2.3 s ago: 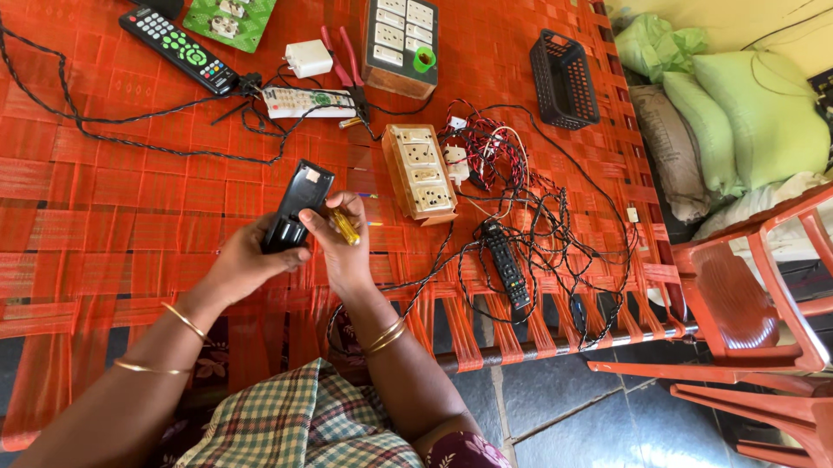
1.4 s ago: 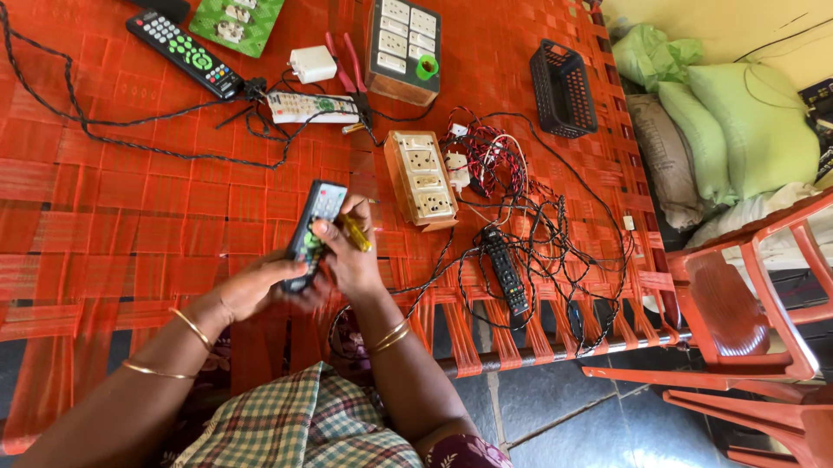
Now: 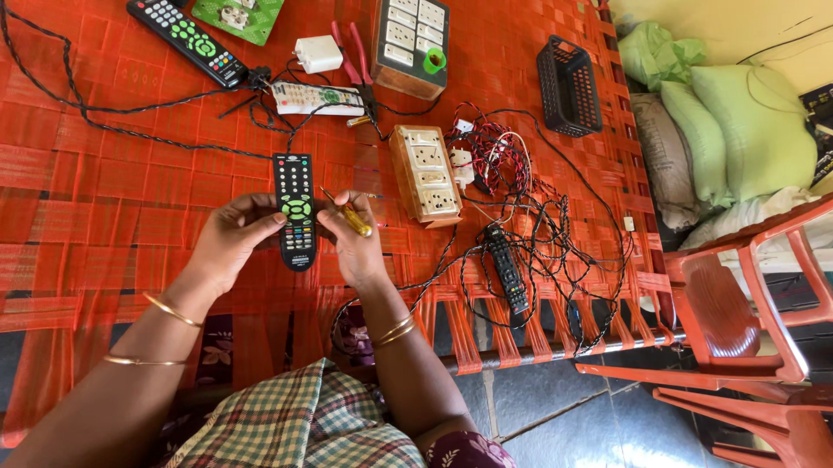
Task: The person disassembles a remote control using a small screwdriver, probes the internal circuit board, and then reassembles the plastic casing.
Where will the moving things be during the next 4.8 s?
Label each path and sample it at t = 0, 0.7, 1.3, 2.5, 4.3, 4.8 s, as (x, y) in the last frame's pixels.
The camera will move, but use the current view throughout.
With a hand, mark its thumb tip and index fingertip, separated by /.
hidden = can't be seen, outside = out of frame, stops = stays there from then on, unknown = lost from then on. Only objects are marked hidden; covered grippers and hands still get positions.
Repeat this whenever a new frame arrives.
short black remote with green buttons: (295, 211) (292, 218) (279, 226) (152, 170) hidden hidden
yellow-handled screwdriver: (351, 217) (341, 225) (327, 229) (318, 233) (314, 254) (328, 268)
left hand: (279, 215)/(282, 202) (273, 213)/(277, 212) (253, 190)/(259, 195) (135, 173)/(138, 164) unknown
right hand: (325, 211)/(340, 201) (311, 223)/(328, 207) (303, 234)/(314, 215) (289, 231)/(306, 212) (294, 261)/(306, 240) (308, 273)/(319, 255)

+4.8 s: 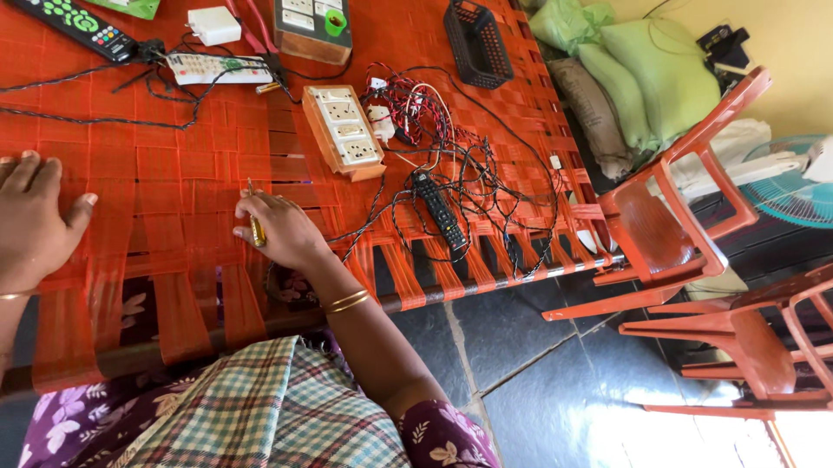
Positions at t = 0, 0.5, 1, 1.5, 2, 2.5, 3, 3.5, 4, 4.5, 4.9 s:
yellow-handled screwdriver: (256, 224) (254, 222) (248, 221) (245, 220) (243, 218) (201, 174) (146, 29) (113, 47) (218, 153) (290, 167) (287, 161)
long black remote with green buttons: (75, 21) (75, 21) (75, 21) (75, 21) (75, 21) (75, 21) (75, 21) (58, 23) (156, 140) (120, 140) (48, 91)
white remote: (219, 69) (219, 69) (219, 69) (219, 69) (219, 69) (219, 69) (219, 69) (219, 69) (270, 106) (280, 102) (280, 102)
twisted black cord with plug: (104, 121) (104, 121) (104, 121) (104, 121) (104, 121) (104, 121) (104, 121) (104, 121) (209, 198) (207, 170) (187, 144)
left hand: (79, 199)/(42, 178) (90, 196)/(58, 168) (64, 209)/(51, 216) (82, 191)/(58, 204) (135, 181)/(73, 141) (155, 184)/(103, 142) (164, 186)/(110, 143) (169, 186)/(112, 140) (155, 163)/(123, 164) (150, 167)/(109, 125) (89, 106)/(27, 91)
right hand: (236, 230)/(245, 212) (233, 228)/(244, 211) (229, 230)/(238, 209) (226, 227)/(233, 205) (218, 223)/(228, 203) (175, 181)/(184, 161) (123, 19)/(138, 4) (77, 57)/(104, 29) (190, 167)/(190, 122) (271, 166)/(286, 149) (274, 158)/(281, 139)

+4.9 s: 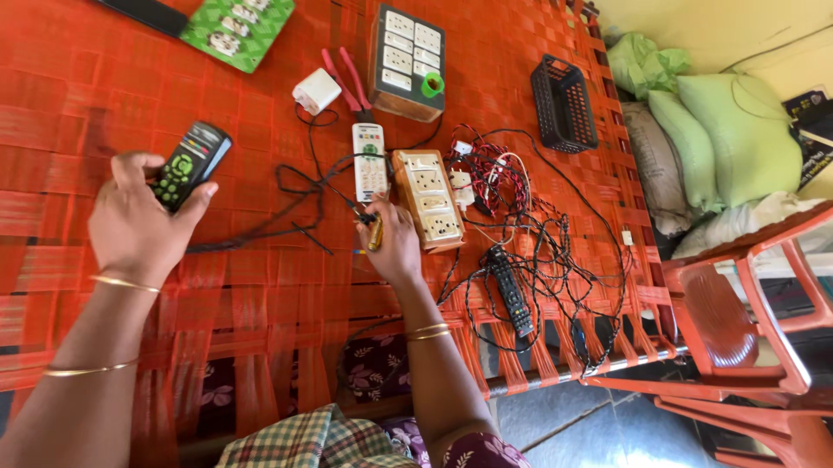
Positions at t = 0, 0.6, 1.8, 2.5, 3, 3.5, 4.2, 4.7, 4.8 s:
yellow-handled screwdriver: (375, 231) (373, 229) (520, 319) (621, 384) (490, 297) (362, 255) (368, 248) (322, 301) (331, 281)
long black remote with green buttons: (180, 174) (149, 158) stops
slim black remote: (510, 291) (510, 291) (512, 284) (583, 346) (438, 225) (304, 196) (287, 214) (258, 240) (262, 239)
twisted black cord with plug: (286, 212) (266, 180) stops
left hand: (210, 184)/(156, 166) (176, 187)/(172, 165) (209, 208)/(211, 201) (205, 209)/(206, 201) (306, 229)/(307, 215) (287, 225)/(286, 200) (265, 195)/(248, 166) (230, 188)/(273, 186) (229, 193)/(278, 190)
right hand: (362, 226)/(373, 210) (368, 218)/(368, 209) (506, 317)/(529, 303) (603, 353)/(627, 367) (470, 263)/(473, 263) (344, 238)/(354, 225) (339, 244)/(355, 232) (277, 302)/(302, 278) (291, 275)/(316, 257)

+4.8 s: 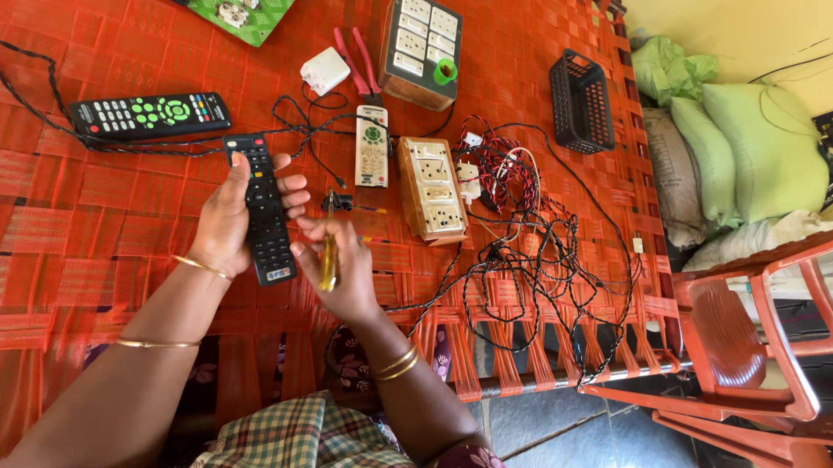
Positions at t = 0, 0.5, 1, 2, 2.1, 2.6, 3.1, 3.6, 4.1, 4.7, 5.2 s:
yellow-handled screwdriver: (328, 257) (371, 233) (430, 218) (323, 265) (328, 265) (342, 256) (343, 265) (341, 260) (356, 249) (389, 229) (410, 228)
slim black remote: (262, 209) (285, 195) (347, 215) (270, 181) (268, 181) (272, 187) (261, 173) (287, 188) (294, 224) (307, 260) (336, 243)
left hand: (231, 158)/(282, 161) (239, 161)/(289, 165) (271, 171)/(331, 202) (269, 170)/(292, 178) (269, 172)/(294, 180) (264, 172)/(295, 198) (227, 152)/(285, 149) (260, 171)/(310, 167) (286, 199)/(304, 201) (312, 226)/(335, 248) (335, 232)/(342, 222)
right hand: (288, 247)/(314, 232) (338, 224)/(357, 211) (407, 199)/(426, 196) (287, 258)/(312, 242) (291, 254)/(314, 241) (309, 241)/(330, 234) (324, 248)/(323, 229) (316, 239)/(325, 226) (333, 236)/(345, 208) (358, 224)/(369, 205) (377, 211)/(397, 202)

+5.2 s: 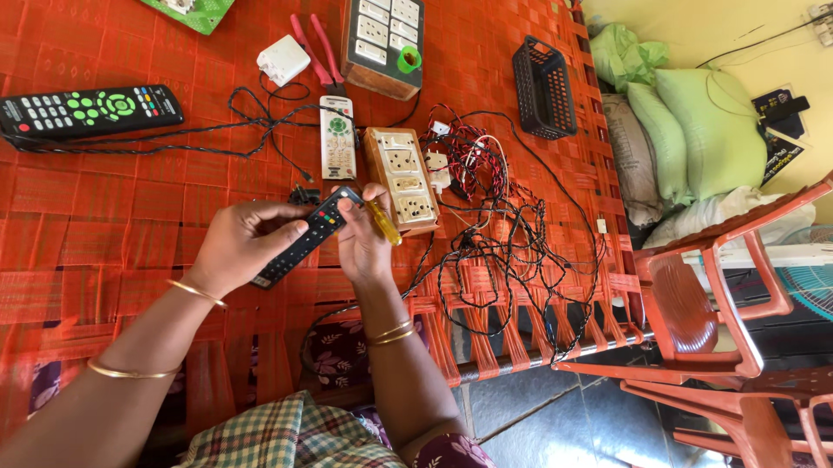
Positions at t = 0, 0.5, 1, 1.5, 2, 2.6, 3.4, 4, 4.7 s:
yellow-handled screwdriver: (381, 220) (388, 225) (392, 226) (325, 224) (329, 227) (306, 242) (293, 251) (308, 241) (304, 242)
slim black remote: (305, 238) (309, 251) (325, 264) (270, 188) (269, 197) (246, 207) (228, 214) (259, 197) (259, 198)
left hand: (303, 227)/(310, 216) (311, 232)/(315, 231) (328, 249)/(329, 249) (249, 185)/(249, 177) (209, 152)/(221, 155) (179, 144)/(206, 191) (148, 141)/(183, 189) (242, 182)/(243, 212) (241, 191)/(253, 213)
right hand: (347, 203)/(367, 193) (374, 201)/(365, 196) (394, 199)/(368, 201) (301, 210)/(298, 195) (299, 213)/(297, 207) (276, 229)/(276, 221) (261, 239)/(259, 238) (280, 221)/(274, 220) (275, 225)/(272, 227)

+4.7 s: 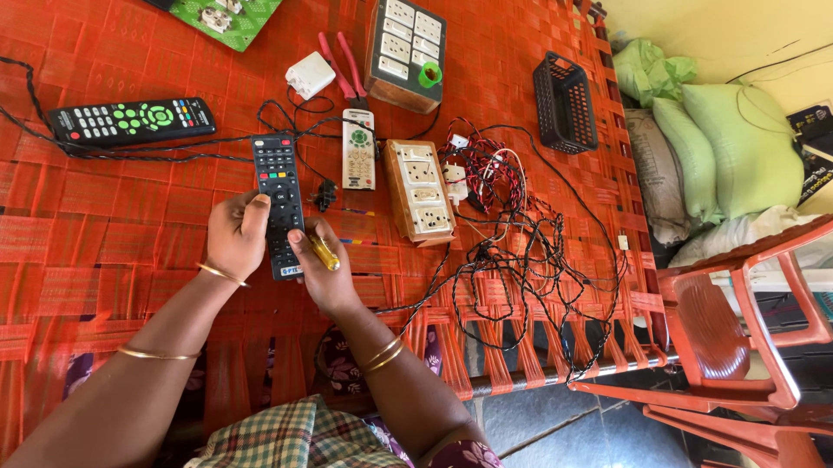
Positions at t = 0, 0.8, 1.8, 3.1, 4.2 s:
yellow-handled screwdriver: (320, 248) (309, 260) (316, 272) (326, 256) (333, 246)
slim black remote: (280, 205) (250, 220) (245, 212) (262, 223) (276, 227)
left hand: (263, 198)/(273, 219) (226, 178)/(262, 194) (214, 164)/(258, 164) (241, 173)/(291, 187) (265, 190)/(270, 193)
right hand: (294, 231)/(290, 233) (275, 247)/(281, 236) (290, 258)/(294, 242) (294, 242)/(291, 233) (304, 235)/(311, 217)

